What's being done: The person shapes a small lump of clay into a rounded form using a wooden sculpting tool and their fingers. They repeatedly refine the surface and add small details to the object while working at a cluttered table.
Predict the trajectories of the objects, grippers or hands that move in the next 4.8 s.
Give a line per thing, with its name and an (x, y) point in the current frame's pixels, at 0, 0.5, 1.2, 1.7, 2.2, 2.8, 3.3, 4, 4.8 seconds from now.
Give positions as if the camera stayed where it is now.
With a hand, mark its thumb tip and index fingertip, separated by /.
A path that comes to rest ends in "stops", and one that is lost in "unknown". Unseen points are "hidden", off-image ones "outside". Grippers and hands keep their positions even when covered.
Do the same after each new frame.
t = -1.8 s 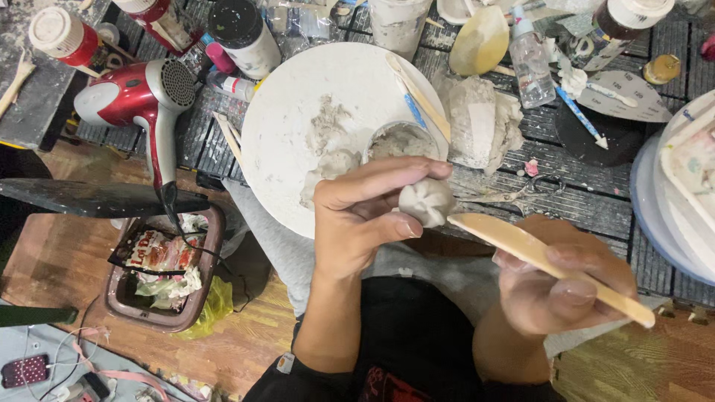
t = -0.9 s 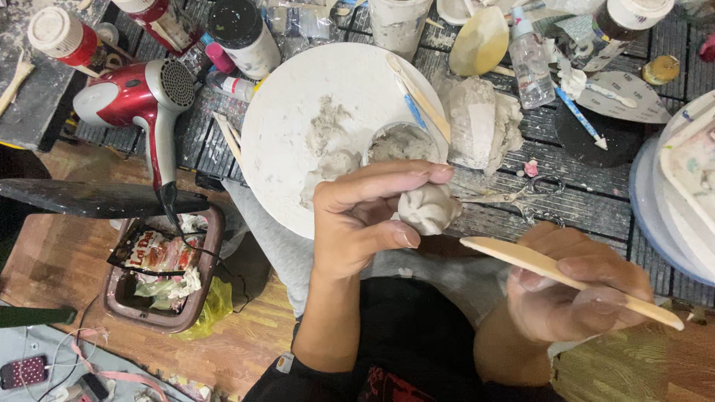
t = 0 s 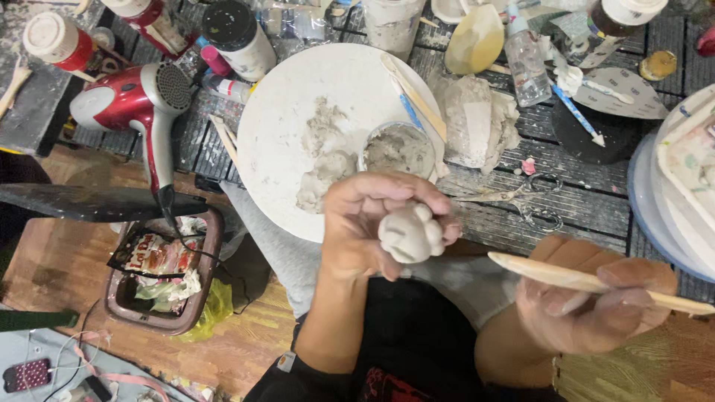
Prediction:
small rounded grey clay figure: (410, 233) (394, 231) (391, 262) (388, 259) (383, 257) (375, 239) (375, 237) (377, 249) (381, 265)
wooden sculpting knife: (600, 285) (508, 296) (489, 297) (491, 328) (489, 321) (489, 320) (511, 268) (502, 272) (506, 289)
left hand: (388, 269)/(405, 189) (373, 266)/(398, 202) (372, 296)/(392, 236) (370, 300)/(386, 233) (364, 298)/(380, 231) (355, 268)/(373, 220) (385, 267)/(364, 216) (384, 286)/(368, 228) (364, 292)/(386, 236)
right hand: (621, 311)/(603, 275) (531, 313)/(512, 283) (520, 312)/(499, 288) (510, 362)/(492, 334) (504, 344)/(501, 313) (506, 355)/(510, 320) (550, 277)/(515, 273) (542, 275)/(506, 273) (543, 299)/(517, 283)

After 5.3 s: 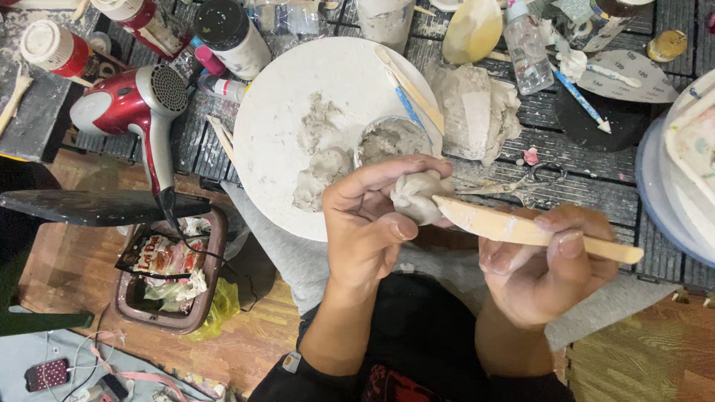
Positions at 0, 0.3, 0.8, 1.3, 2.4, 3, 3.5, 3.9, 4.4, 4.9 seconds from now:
small rounded grey clay figure: (421, 197) (419, 218) (421, 222) (422, 218) (423, 210) (423, 163) (428, 179) (413, 216) (415, 249) (409, 306)
wooden sculpting knife: (536, 232) (560, 282) (534, 285) (529, 310) (508, 301) (569, 271) (561, 187) (577, 196) (524, 214) (512, 263)
left hand: (412, 227)/(417, 174) (400, 255)/(411, 188) (399, 268)/(416, 191) (404, 266)/(416, 188) (416, 254)/(419, 185) (433, 195)/(407, 138) (445, 209)/(418, 143) (410, 249)/(414, 180) (392, 264)/(425, 219) (364, 303)/(435, 285)
right hand: (576, 246)/(551, 227) (611, 301)/(562, 280) (568, 303)/(544, 274) (544, 337)/(527, 301) (525, 342)/(512, 298) (568, 311)/(583, 268) (545, 218)/(554, 201) (571, 235)/(570, 210) (426, 323)/(513, 225) (399, 361)/(502, 286)

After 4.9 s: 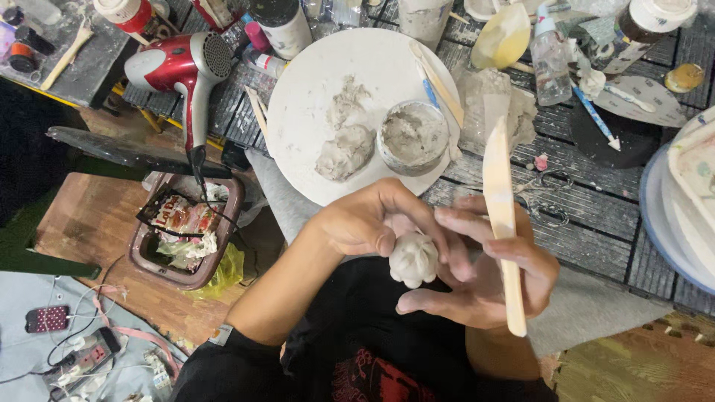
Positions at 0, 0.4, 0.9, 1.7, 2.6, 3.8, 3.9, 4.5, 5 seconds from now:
small rounded grey clay figure: (413, 259) (412, 286) (408, 292) (308, 114) (312, 144) (303, 150) (305, 154) (319, 168) (319, 168)
wooden sculpting knife: (504, 226) (488, 264) (500, 257) (396, 231) (445, 217) (417, 177) (423, 172) (429, 148) (429, 148)
left hand: (377, 249)/(437, 249) (389, 273)/(433, 280) (383, 283)/(431, 297) (302, 123)/(310, 100) (332, 169)/(305, 106) (335, 167)/(267, 115) (340, 171)/(269, 115) (348, 186)/(272, 140) (352, 214)/(278, 172)
right hand: (399, 306)/(493, 240) (407, 306)/(466, 280) (414, 311)/(477, 276) (385, 259)/(398, 238) (498, 223)/(476, 214) (441, 190)/(465, 192) (451, 185)/(476, 186) (436, 217)/(451, 209) (391, 208)/(400, 181)

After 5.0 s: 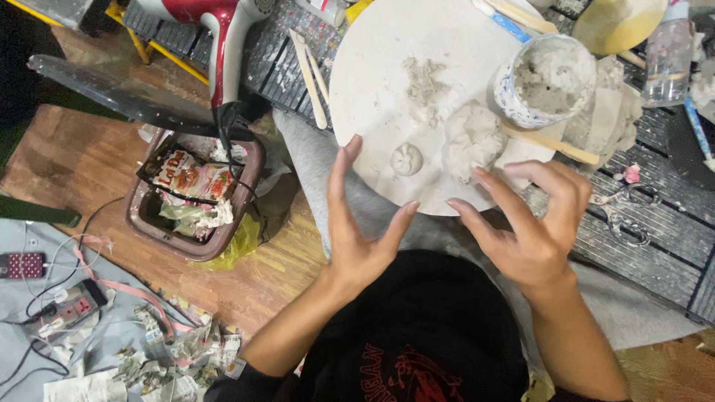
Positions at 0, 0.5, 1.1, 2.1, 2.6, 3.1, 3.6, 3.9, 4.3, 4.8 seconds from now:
small rounded grey clay figure: (406, 160) (406, 160) (406, 160) (406, 160) (406, 160) (406, 160) (406, 160) (403, 153) (385, 102) (369, 51)
tiny pinch of grey clay: hidden hidden hidden hidden hidden hidden (492, 202) (500, 206) (478, 213) (472, 201)
left hand: (411, 204)/(339, 149) (403, 194)/(375, 144) (417, 209)/(349, 119) (418, 209)/(354, 118) (422, 204)/(362, 113) (421, 196)/(350, 108) (415, 174)/(356, 108) (409, 167)/(348, 102) (385, 128)/(341, 39) (322, 58)/(316, 10)
right hand: (455, 202)/(481, 176) (450, 192)/(461, 171) (453, 190)/(456, 173) (460, 183)/(458, 174) (460, 176)/(461, 163) (461, 182)/(462, 174) (484, 203)/(504, 190) (499, 211)/(514, 194) (477, 222)/(486, 200) (467, 210)/(478, 194)

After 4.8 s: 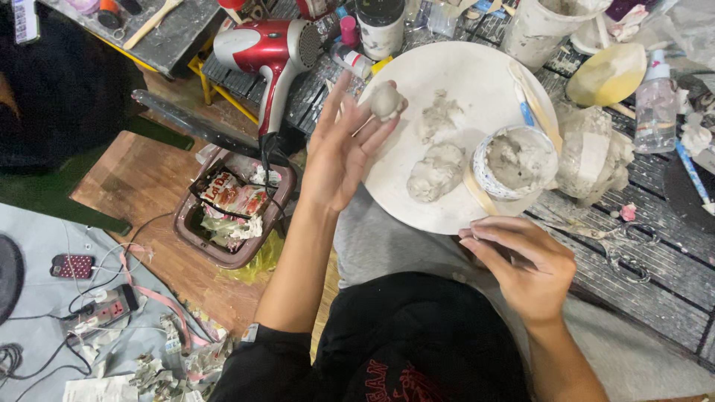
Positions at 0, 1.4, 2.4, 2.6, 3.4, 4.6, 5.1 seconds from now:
small rounded grey clay figure: (387, 102) (390, 119) (394, 139) stops
tiny pinch of grey clay: (473, 232) (500, 216) (505, 222) (506, 227) (529, 248) (506, 246) (519, 222)
left hand: (349, 105)/(349, 70) (401, 141)/(336, 74) (396, 174)/(372, 136) (487, 241)/(496, 198) (514, 260)/(527, 243) (495, 256)/(498, 239) (453, 84)/(456, 74)
right hand: (468, 240)/(477, 226) (503, 222)/(517, 210) (508, 227)/(519, 215) (516, 232)/(532, 222) (537, 255)/(545, 240) (518, 253)/(524, 225) (528, 223)/(542, 200)

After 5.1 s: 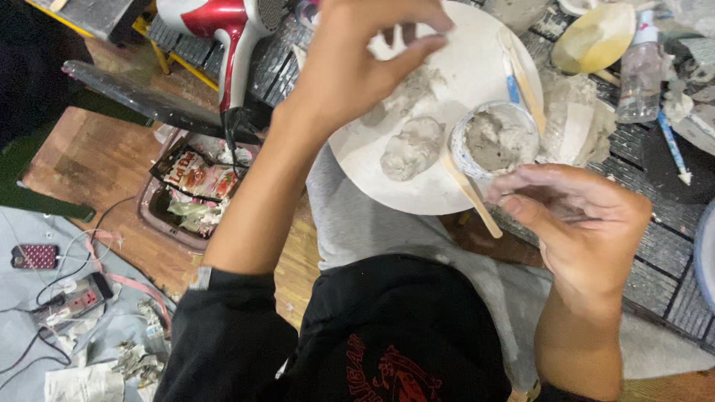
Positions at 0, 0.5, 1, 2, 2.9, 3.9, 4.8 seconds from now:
tiny pinch of grey clay: (499, 197) (489, 170) (490, 181) (491, 206) (486, 183) (479, 224) (481, 252)
left hand: (430, 46)/(434, 34) (456, 74)/(461, 61) (490, 219)/(508, 207) (482, 216)/(499, 210) (472, 199)/(478, 175) (466, 231)/(474, 213) (467, 260)/(476, 237)
right hand: (508, 197)/(523, 174) (501, 174)/(517, 154) (495, 211)/(557, 135) (486, 217)/(505, 206) (491, 178)/(521, 154) (485, 227)/(501, 217) (481, 253)/(502, 248)

